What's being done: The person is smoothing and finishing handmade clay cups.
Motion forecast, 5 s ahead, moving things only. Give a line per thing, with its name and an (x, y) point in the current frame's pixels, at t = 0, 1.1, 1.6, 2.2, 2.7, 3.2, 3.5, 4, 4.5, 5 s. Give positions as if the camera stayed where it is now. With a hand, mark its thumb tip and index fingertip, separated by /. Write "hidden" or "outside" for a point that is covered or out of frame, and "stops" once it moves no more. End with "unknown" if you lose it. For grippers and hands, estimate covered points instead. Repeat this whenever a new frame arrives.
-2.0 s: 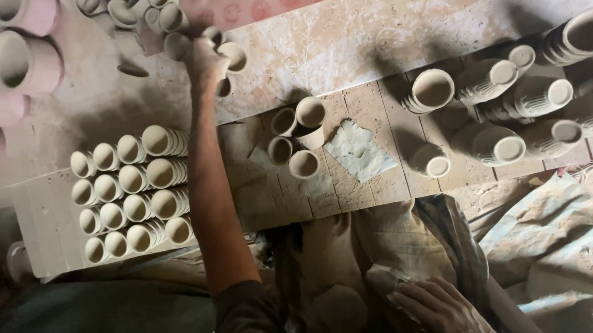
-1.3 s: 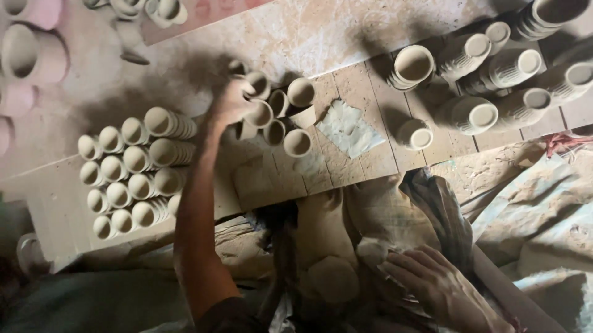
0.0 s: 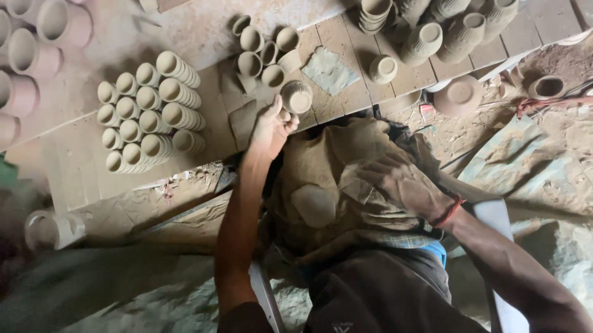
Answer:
small ribbed clay cup: (296, 96) (314, 132) (318, 134) (313, 129) (317, 139) (317, 141) (329, 141) (327, 140) (299, 130) (345, 109)
grey-green sandpaper piece: (355, 178) (340, 121) (337, 121) (344, 122) (358, 121) (359, 124) (350, 129) (351, 129) (358, 129) (349, 171)
left hand: (277, 97)/(285, 103) (293, 141)/(305, 142) (299, 144)/(312, 145) (290, 137)/(305, 147) (325, 154)/(314, 150) (325, 154)/(315, 150) (341, 159)/(336, 152) (326, 153)/(316, 128) (285, 141)/(294, 118) (347, 119)/(336, 91)
right hand: (373, 187)/(357, 170) (338, 140)/(346, 154) (334, 137)/(328, 147) (348, 128)/(335, 127) (368, 122)/(352, 124) (368, 126)/(353, 125) (356, 132)/(344, 131) (351, 138)/(341, 134) (362, 134)/(350, 134) (357, 173)/(351, 171)

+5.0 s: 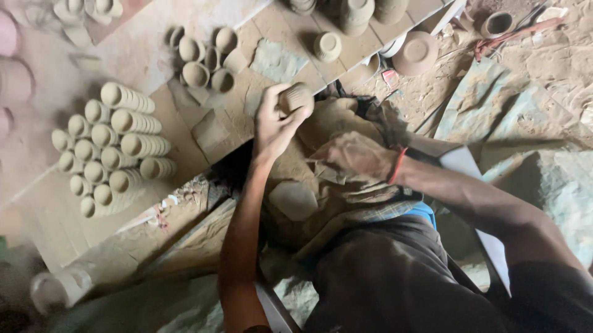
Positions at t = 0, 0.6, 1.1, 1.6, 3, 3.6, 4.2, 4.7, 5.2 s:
small ribbed clay cup: (296, 99) (333, 47) (325, 37) stops
small ribbed clay cup: (195, 75) (195, 75) (195, 75) (197, 76) (180, 141) (167, 147) (168, 143) (170, 139) (182, 136)
grey-green sandpaper piece: (322, 157) (328, 152) (326, 159) (326, 160) (316, 137) (261, 91) (255, 84) stops
tan sandpaper piece: (335, 158) (335, 158) (335, 158) (335, 158) (335, 158) (335, 158) (335, 158) (335, 158) (323, 123)
left hand: (302, 107)/(285, 83) (342, 49)/(328, 33) (265, 55)/(253, 42) (213, 94)/(205, 85) (180, 148)/(194, 140) (176, 147)/(191, 141) (177, 142)/(190, 139) (179, 139)/(201, 127) (202, 140)/(220, 144)
right hand: (329, 157)/(324, 156) (335, 161)/(322, 158) (336, 178)/(320, 161) (340, 164)/(333, 157) (332, 145)/(330, 138) (258, 94)/(256, 90) (269, 95)/(261, 77) (321, 154)/(318, 135) (325, 132)/(319, 125)

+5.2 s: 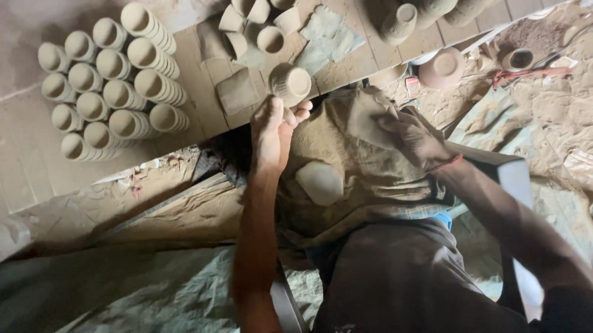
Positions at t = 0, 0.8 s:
small ribbed clay cup: (291, 84) (324, 98)
tan sandpaper piece: (371, 118) (345, 106)
left hand: (272, 100)/(288, 111) (333, 117)/(325, 110)
right hand: (387, 126)/(379, 118) (357, 110)/(353, 109)

